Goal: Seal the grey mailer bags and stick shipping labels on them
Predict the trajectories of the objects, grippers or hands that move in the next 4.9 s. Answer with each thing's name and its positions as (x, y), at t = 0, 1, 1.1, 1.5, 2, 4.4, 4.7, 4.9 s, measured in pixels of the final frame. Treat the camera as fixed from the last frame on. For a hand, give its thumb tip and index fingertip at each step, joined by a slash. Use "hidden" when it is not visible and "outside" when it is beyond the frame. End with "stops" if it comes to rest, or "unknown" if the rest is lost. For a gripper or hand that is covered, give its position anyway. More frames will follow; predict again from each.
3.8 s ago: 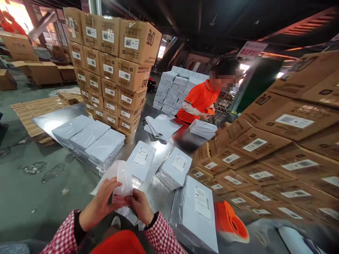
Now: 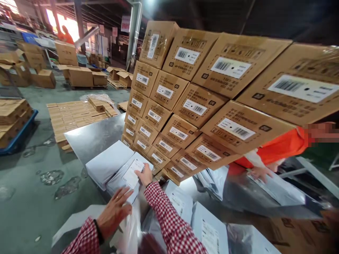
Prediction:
strip of shipping labels: (130, 226) (113, 217) (112, 216) (104, 212) (103, 216) hidden hidden hidden
left hand: (127, 207)/(128, 209) (91, 194)/(91, 182) (95, 204)/(94, 185) (104, 204)/(103, 196) (90, 199)/(95, 202) unknown

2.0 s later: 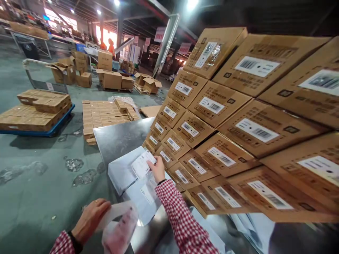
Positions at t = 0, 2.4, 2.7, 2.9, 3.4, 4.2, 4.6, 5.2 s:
white shipping label: (142, 164) hidden hidden hidden hidden hidden hidden (159, 231)

